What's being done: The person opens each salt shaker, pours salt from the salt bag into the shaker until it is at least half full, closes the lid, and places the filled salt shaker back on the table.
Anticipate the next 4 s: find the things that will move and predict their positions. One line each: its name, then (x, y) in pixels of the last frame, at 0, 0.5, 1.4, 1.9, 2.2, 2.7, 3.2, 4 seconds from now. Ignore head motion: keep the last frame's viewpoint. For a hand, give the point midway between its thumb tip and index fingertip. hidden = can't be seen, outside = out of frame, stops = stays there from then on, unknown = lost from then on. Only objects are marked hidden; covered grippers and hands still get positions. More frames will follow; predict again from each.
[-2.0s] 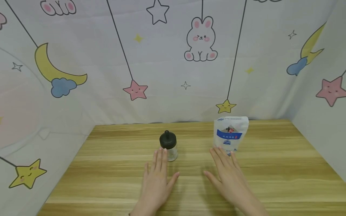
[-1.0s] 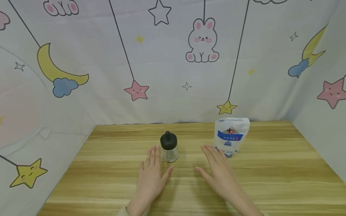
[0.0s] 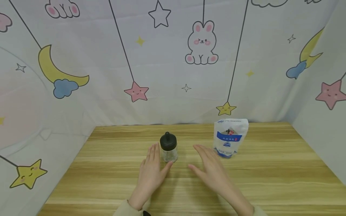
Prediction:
right hand: (188, 154) (185, 153) (179, 149) (177, 148) (175, 147) (172, 146) (169, 143) (166, 140)

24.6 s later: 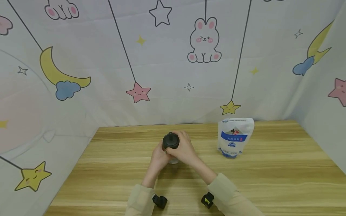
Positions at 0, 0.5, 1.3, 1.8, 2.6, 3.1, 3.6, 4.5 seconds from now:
black salt shaker lid: (171, 140) (172, 140) (174, 140) (178, 141) (184, 144) (186, 145) (190, 147) (197, 155)
right hand: (166, 139) (167, 138) (170, 138) (174, 139) (179, 142) (181, 143) (185, 145) (191, 154)

